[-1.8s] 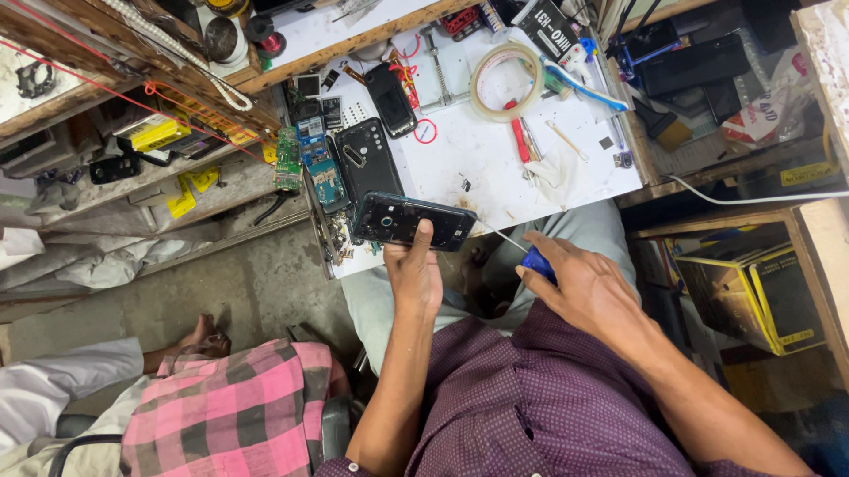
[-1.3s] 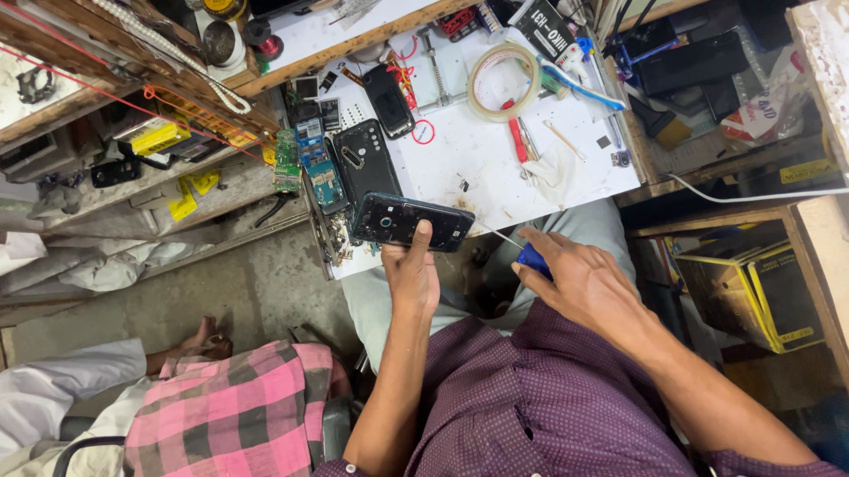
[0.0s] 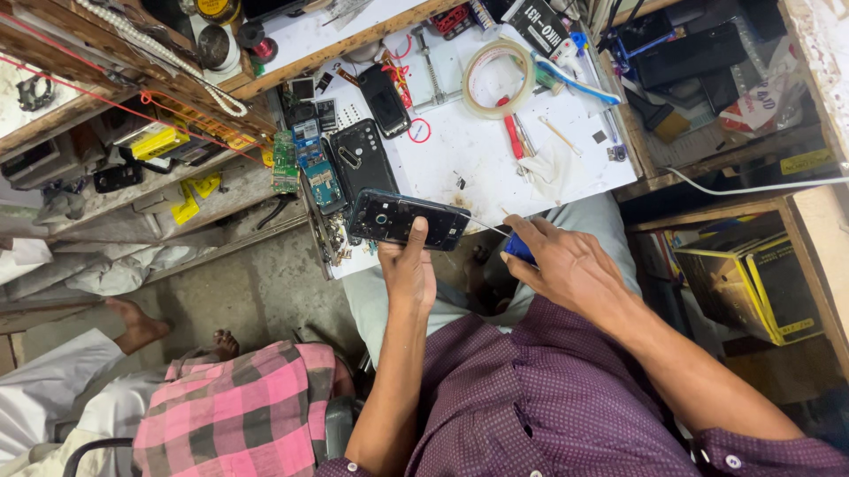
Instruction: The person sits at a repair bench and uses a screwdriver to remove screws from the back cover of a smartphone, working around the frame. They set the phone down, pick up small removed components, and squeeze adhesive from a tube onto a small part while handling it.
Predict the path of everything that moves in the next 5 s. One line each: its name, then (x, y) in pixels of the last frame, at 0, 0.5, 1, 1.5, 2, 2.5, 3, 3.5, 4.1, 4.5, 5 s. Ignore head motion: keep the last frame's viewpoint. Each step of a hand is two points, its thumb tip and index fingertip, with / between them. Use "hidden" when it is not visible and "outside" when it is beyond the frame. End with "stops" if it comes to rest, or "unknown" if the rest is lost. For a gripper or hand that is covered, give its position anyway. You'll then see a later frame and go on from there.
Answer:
blue-handled screwdriver: (519, 246) (515, 245) (518, 246) (511, 249) (497, 246) (489, 242) stops
right hand: (508, 261)/(512, 216) (507, 258)/(510, 213) (509, 260)/(512, 217) (502, 264)/(502, 220) (486, 260)/(487, 220) (478, 258)/(478, 216) (479, 253)/(479, 212) (473, 250)/(475, 205) stops

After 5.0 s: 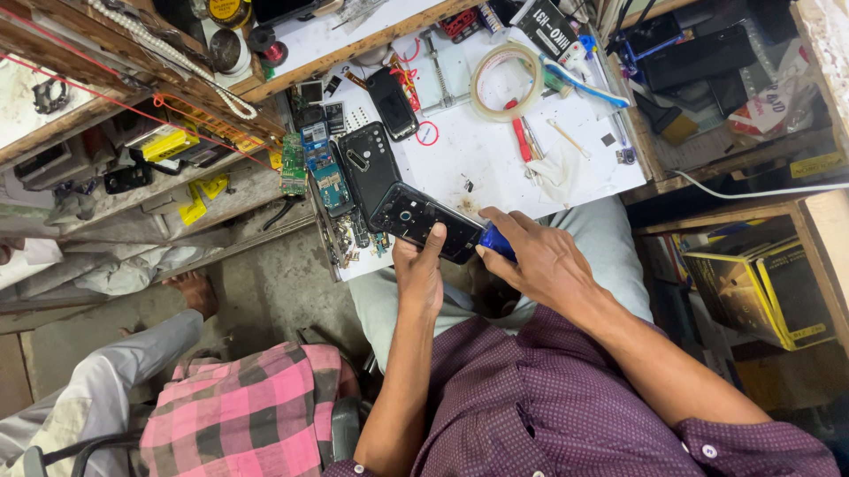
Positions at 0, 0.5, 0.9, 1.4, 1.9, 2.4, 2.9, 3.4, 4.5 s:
black smartphone with exposed back: (427, 223) (433, 220) (465, 262) (458, 204) (441, 196) (438, 197) (438, 200) (439, 200) (443, 211)
blue-handled screwdriver: (494, 240) (507, 231) (545, 216) (541, 217) (541, 294) (535, 298) (535, 295) (541, 281) (539, 280)
left hand: (440, 225)/(432, 213) (444, 229)/(423, 203) (467, 280)/(476, 240) (433, 206)/(434, 194) (425, 184)/(414, 175) (426, 187)/(411, 179) (424, 184)/(411, 181) (423, 205)/(406, 208) (426, 219)/(427, 214)
right hand: (484, 254)/(486, 208) (493, 243)/(497, 205) (511, 237)/(520, 210) (500, 225)/(526, 198) (530, 305)/(534, 266) (524, 312)/(528, 272) (524, 307)/(528, 269) (527, 289)/(535, 264) (523, 285)/(531, 267)

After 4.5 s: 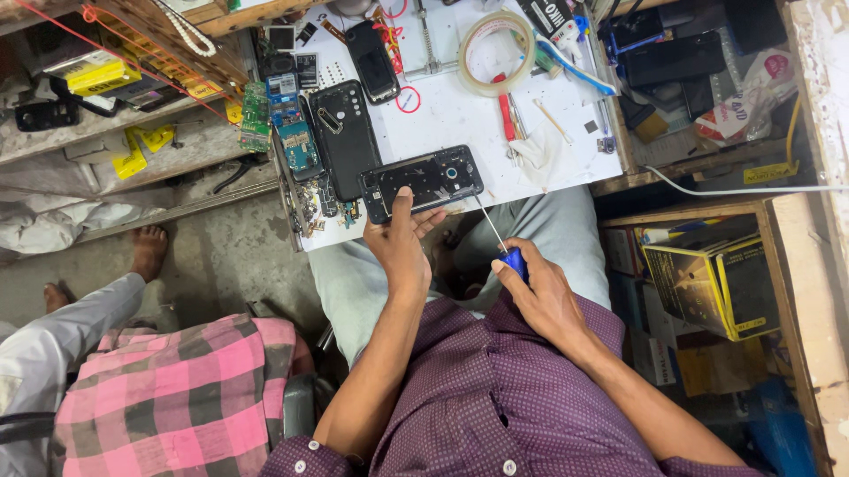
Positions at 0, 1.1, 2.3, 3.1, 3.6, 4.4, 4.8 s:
blue-handled screwdriver: (513, 262) (510, 260) (510, 262) (513, 261) (545, 236) (512, 237) (506, 260)
left hand: (404, 189)/(404, 185) (403, 191)/(408, 189) (401, 187)/(406, 184) (405, 172)/(382, 159) (403, 186)/(388, 176) (429, 201)/(408, 169) (420, 198)/(400, 171)
right hand: (498, 266)/(506, 249) (493, 263)/(499, 245) (489, 269)/(497, 241) (498, 273)/(510, 235) (516, 236)/(532, 220) (494, 244)/(498, 215) (492, 267)/(498, 238)

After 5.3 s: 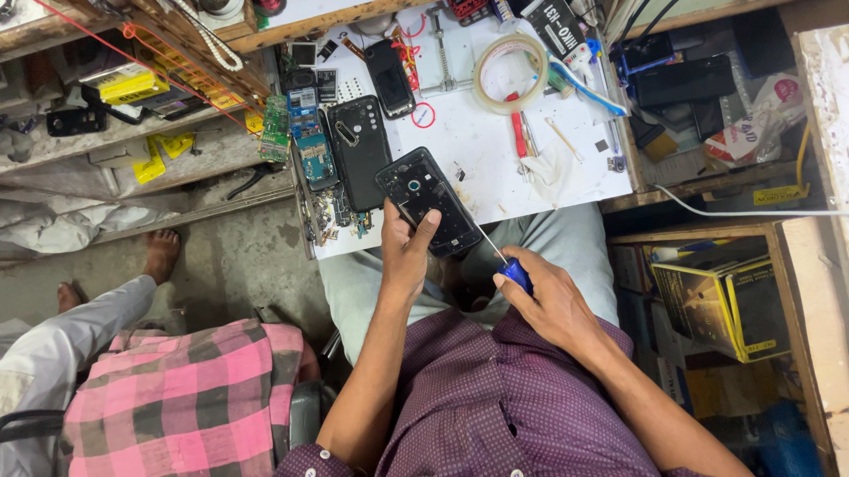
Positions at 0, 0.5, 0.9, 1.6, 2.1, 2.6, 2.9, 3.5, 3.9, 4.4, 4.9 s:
black smartphone with exposed back: (428, 203) (431, 205) (433, 206) (431, 205) (432, 205) (430, 203) (431, 204) (432, 204) (433, 204) (405, 186) (402, 185)
blue-handled screwdriver: (515, 273) (512, 265) (506, 254) (502, 247) (497, 242) (505, 251) (504, 251) (504, 246) (501, 247) (521, 277) (514, 278)
left hand: (436, 212)/(418, 186) (439, 215)/(421, 185) (441, 216)/(422, 184) (441, 214)/(423, 184) (442, 216)/(422, 185) (440, 215)/(421, 185) (441, 215)/(423, 185) (441, 215)/(423, 185) (441, 214)/(424, 185) (411, 194)/(385, 169) (409, 194)/(384, 169)
right hand: (499, 278)/(506, 252) (497, 271)/(502, 246) (492, 260)/(496, 234) (485, 253)/(490, 229) (482, 249)/(487, 225) (490, 257)/(489, 235) (487, 257)/(487, 233) (486, 251)/(484, 230) (485, 253)/(483, 232) (506, 283)/(507, 259) (500, 282)/(502, 262)

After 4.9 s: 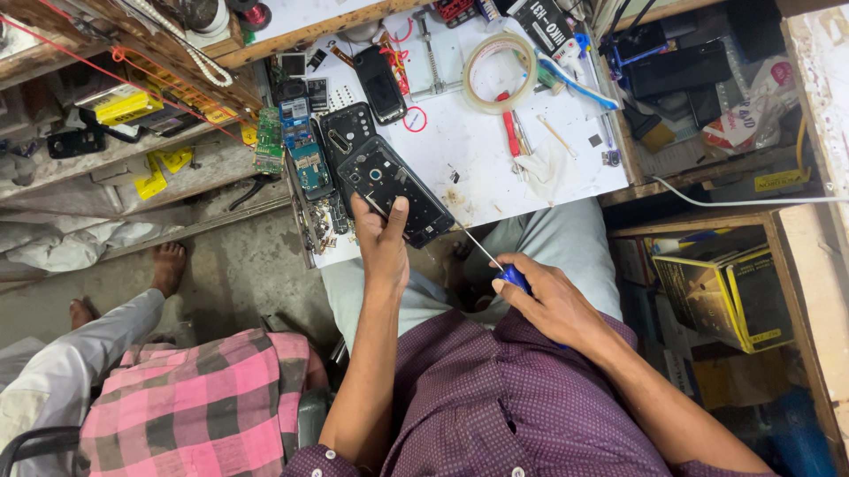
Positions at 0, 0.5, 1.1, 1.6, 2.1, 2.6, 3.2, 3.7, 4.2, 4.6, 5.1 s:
blue-handled screwdriver: (512, 278) (510, 277) (505, 269) (500, 264) (505, 269) (506, 268) (500, 258) (495, 254) stops
right hand: (498, 283)/(499, 263) (494, 283)/(496, 263) (488, 274)/(488, 257) (483, 268)/(484, 251) (489, 275)/(487, 261) (488, 274)/(484, 262) (481, 264)/(477, 253) (478, 260)/(473, 250) (474, 259)/(471, 247) (474, 260)/(474, 239) (479, 258)/(480, 240)

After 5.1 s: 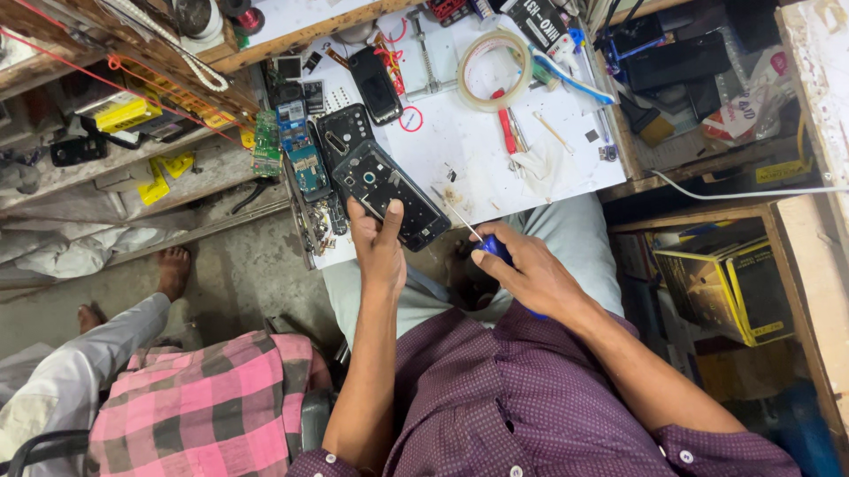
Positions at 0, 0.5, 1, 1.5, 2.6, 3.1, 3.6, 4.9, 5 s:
blue-handled screwdriver: (490, 248) (487, 254) (484, 247) (478, 237) (467, 222) (460, 214) (460, 209) (459, 211) (468, 205)
right hand: (476, 256)/(477, 238) (471, 262)/(473, 243) (468, 255)/(469, 235) (460, 244)/(463, 228) (449, 230)/(452, 215) (444, 222)/(447, 202) (442, 215)/(444, 201) (442, 217)/(444, 205) (448, 213)/(447, 200)

